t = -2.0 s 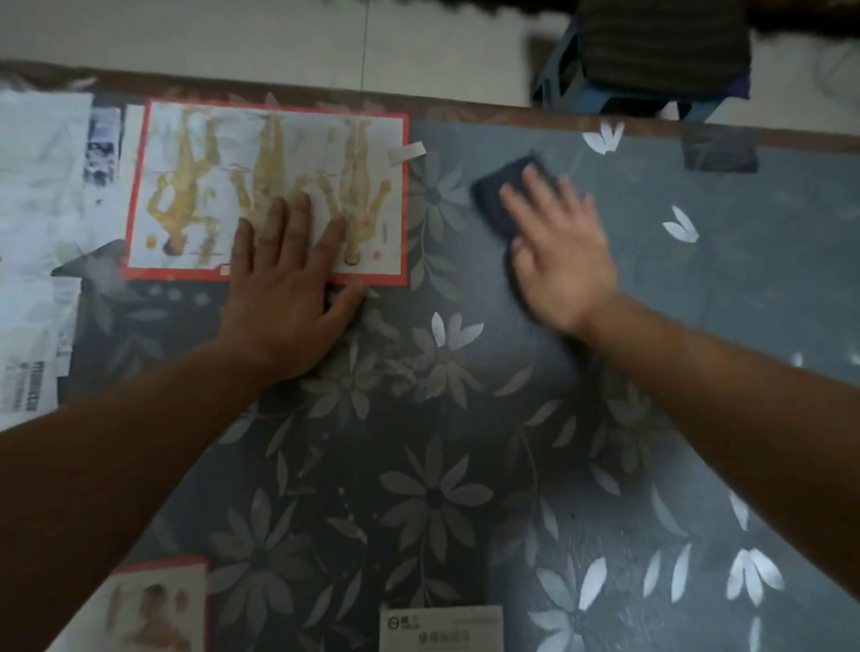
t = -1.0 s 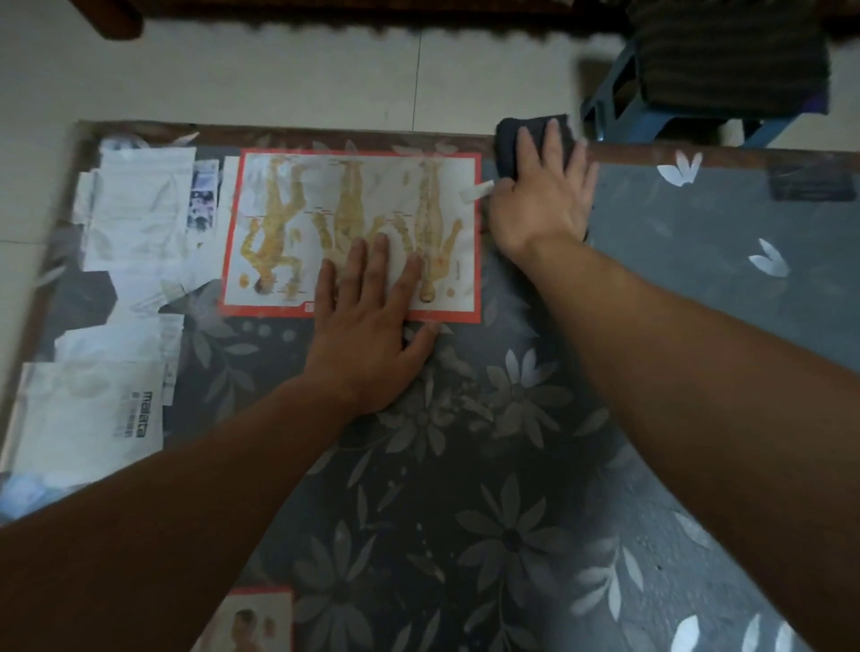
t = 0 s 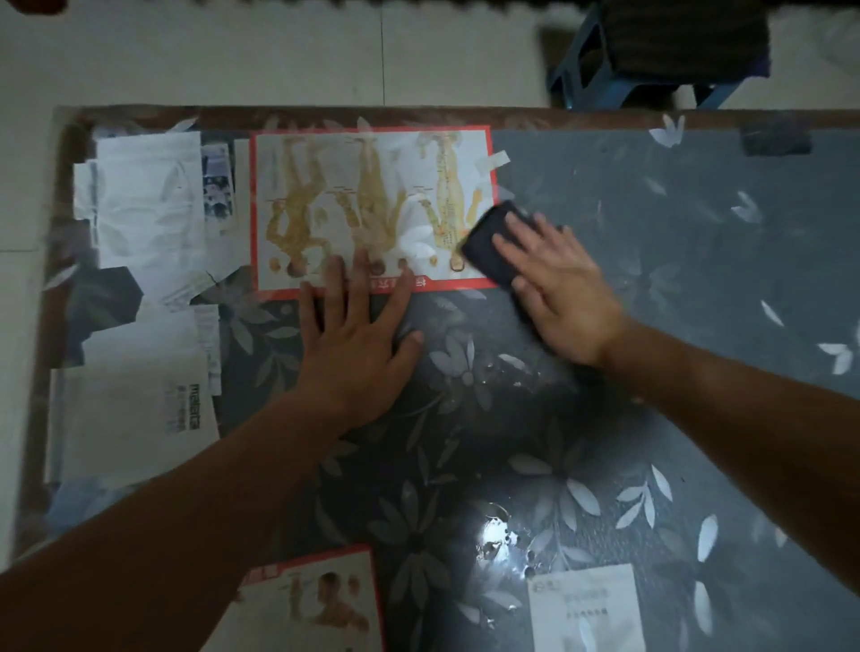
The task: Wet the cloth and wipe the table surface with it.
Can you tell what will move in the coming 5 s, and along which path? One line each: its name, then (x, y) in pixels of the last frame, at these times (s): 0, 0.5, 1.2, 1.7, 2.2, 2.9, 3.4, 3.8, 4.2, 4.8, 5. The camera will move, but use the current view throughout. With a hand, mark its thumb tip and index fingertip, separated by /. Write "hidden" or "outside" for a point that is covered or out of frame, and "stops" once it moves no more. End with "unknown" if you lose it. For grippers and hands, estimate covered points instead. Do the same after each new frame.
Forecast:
dark folded cloth: (501, 245) (541, 278) (518, 403) (548, 409) (526, 328) (533, 441) (511, 564) outside outside (496, 601) (421, 632)
left hand: (419, 328)/(404, 262) (409, 326)/(403, 261) (396, 364)/(402, 311) (417, 495)/(386, 427) (420, 457)/(387, 377) (420, 462)/(392, 382) (412, 567)/(386, 488) (403, 570)/(386, 489) (399, 569)/(383, 484) (370, 558)/(379, 514) (356, 547)/(353, 479)
right hand: (520, 275)/(499, 237) (540, 316)/(546, 265) (532, 455)/(518, 397) (550, 457)/(543, 395) (539, 371)/(528, 316) (532, 494)/(527, 430) (531, 629)/(511, 562) outside outside (476, 647)/(498, 570) outside/(419, 615)

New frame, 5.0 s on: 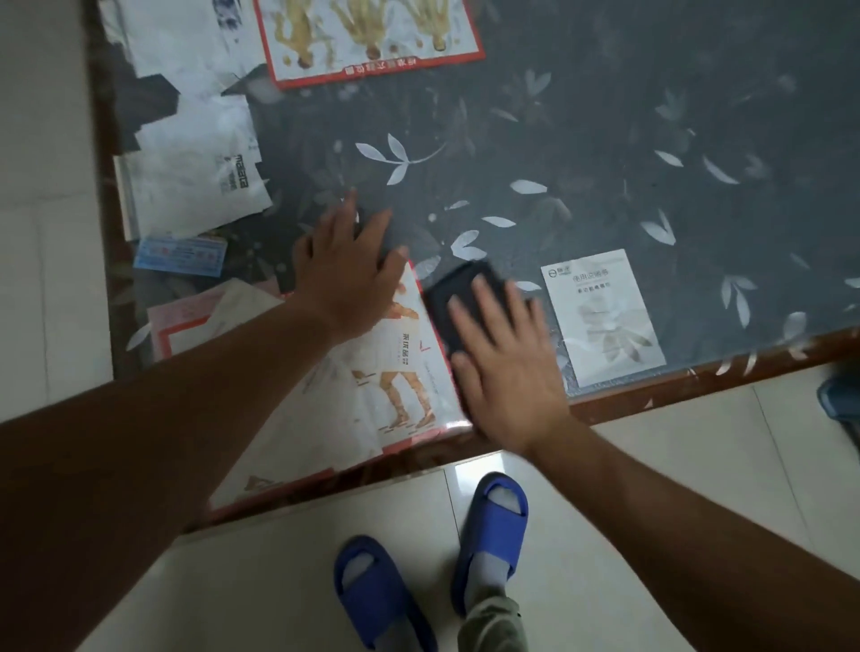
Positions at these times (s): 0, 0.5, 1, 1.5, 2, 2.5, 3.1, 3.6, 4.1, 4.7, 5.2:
dark folded cloth: (462, 302) (415, 242) (448, 138) (463, 42) outside outside outside outside (311, 87) (370, 38) (367, 112)
left hand: (397, 253)/(384, 214) (358, 242)/(339, 181) (360, 239)/(340, 177) (342, 200)/(331, 175) (320, 74)/(289, 11) (316, 65)/(287, 5) (307, 60)/(263, 4) (289, 52)/outside (263, 97)/(239, 71) (264, 160)/(231, 117) (283, 249)/(249, 209)
right hand: (458, 349)/(458, 297) (426, 286)/(411, 243) (460, 170)/(448, 132) (459, 74)/(461, 38) (427, 12)/outside outside outside (334, 3)/outside (335, 128)/(311, 98) (373, 67)/(374, 37) (375, 155)/(366, 114)

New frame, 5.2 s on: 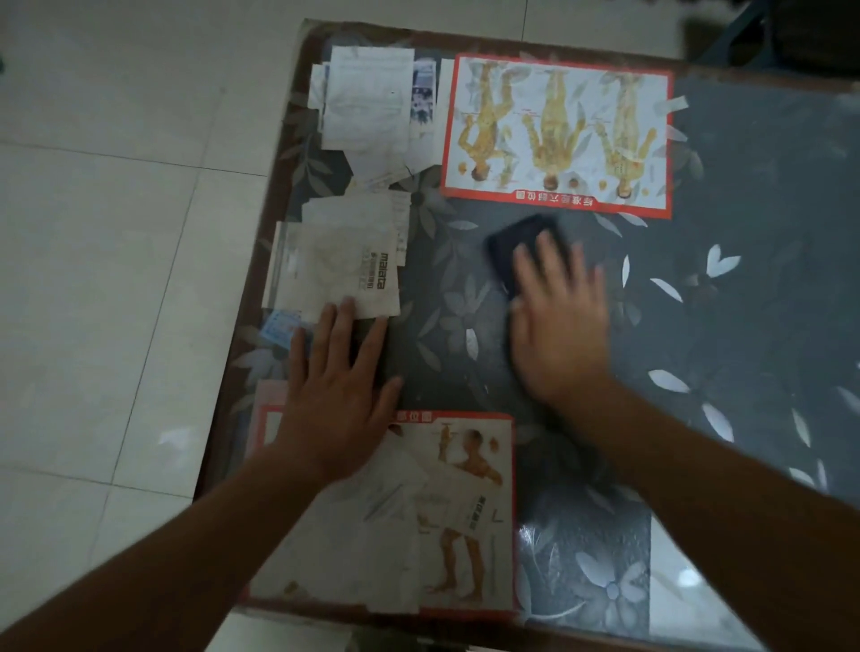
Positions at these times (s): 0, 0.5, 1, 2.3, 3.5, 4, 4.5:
dark folded cloth: (525, 253) (467, 392) (397, 507) (366, 371) (413, 177) (353, 47) (376, 50)
left hand: (397, 375)/(378, 315) (391, 398)/(370, 330) (363, 439)/(365, 370) (302, 467)/(300, 451) (345, 225)/(329, 177) (347, 206)/(328, 147) (348, 213)/(319, 162)
right hand: (517, 300)/(523, 250) (468, 448)/(467, 391) (393, 570)/(389, 509) (376, 418)/(371, 365) (424, 218)/(411, 179) (369, 74)/(363, 39) (377, 82)/(381, 47)

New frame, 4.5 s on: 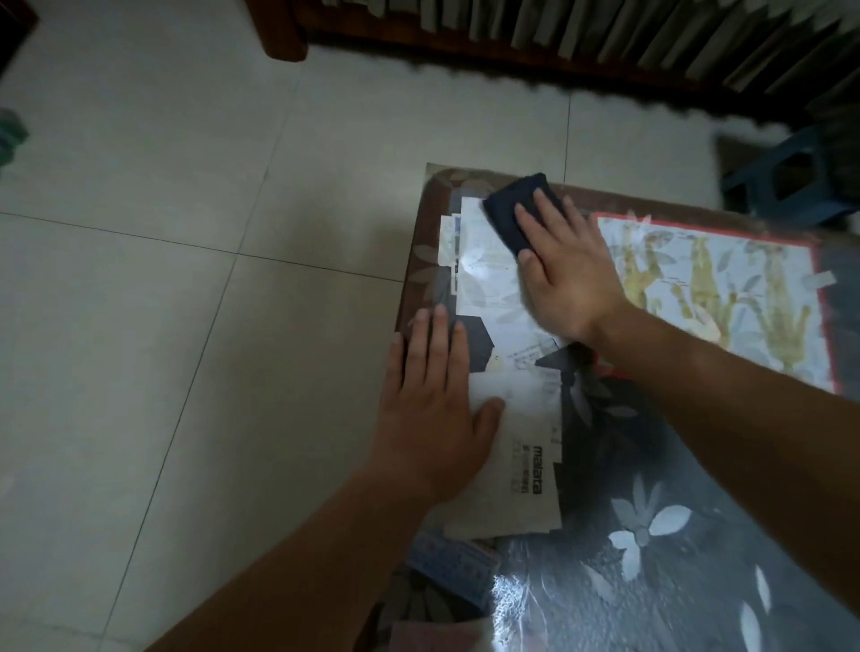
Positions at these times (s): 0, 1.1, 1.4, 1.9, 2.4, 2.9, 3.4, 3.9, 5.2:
dark folded cloth: (521, 212) (446, 409) (460, 425) (469, 391) (395, 411) (492, 506) (517, 591) (412, 293) (594, 530)
left hand: (493, 396)/(450, 327) (480, 601)/(444, 512) (480, 598)/(446, 509) outside/(422, 565) outside/(407, 585) outside/(408, 583) outside/(413, 575) (455, 584)/(407, 489) outside
right hand: (525, 248)/(520, 206) (486, 446)/(445, 405) (488, 476)/(455, 425) (486, 432)/(464, 375) (415, 457)/(389, 405) (518, 567)/(497, 499) outside/(503, 580) (417, 309)/(406, 264) (591, 577)/(584, 499)

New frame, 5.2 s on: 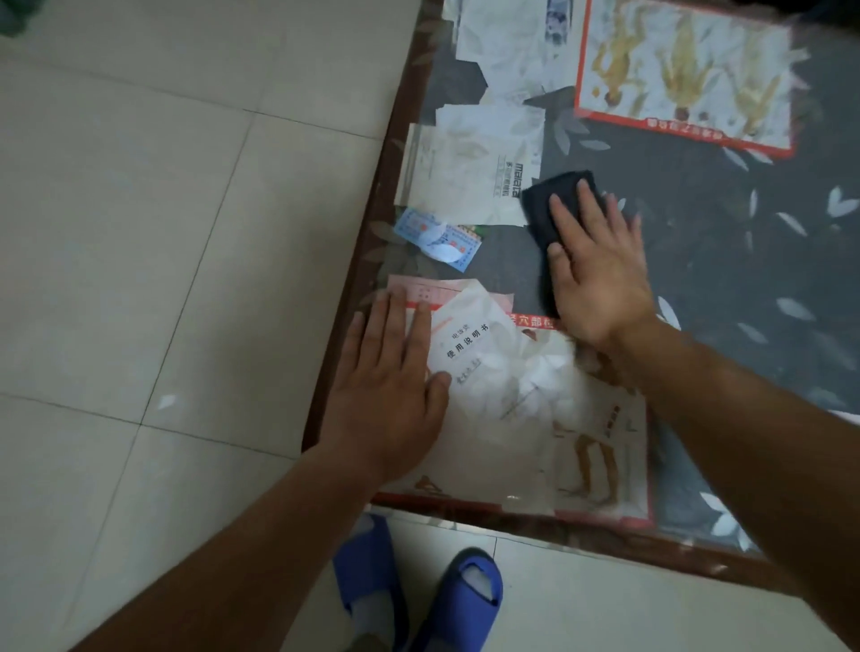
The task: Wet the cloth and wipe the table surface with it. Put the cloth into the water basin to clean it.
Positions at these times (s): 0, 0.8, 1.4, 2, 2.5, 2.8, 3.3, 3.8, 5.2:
dark folded cloth: (560, 211) (389, 213) (422, 297) (495, 423) (387, 424) (523, 470) (664, 490) outside outside
left hand: (441, 371)/(417, 302) (409, 434)/(372, 362) (399, 441)/(371, 360) (360, 438)/(359, 391) (343, 425)/(327, 378) (428, 464)/(418, 392) (434, 463)/(442, 410) outside outside
right hand: (554, 243)/(555, 197) (416, 247)/(389, 206) (445, 347)/(423, 300) (482, 470)/(493, 408) (400, 484)/(376, 428) (517, 529)/(522, 466) (650, 540)/(661, 480) outside outside

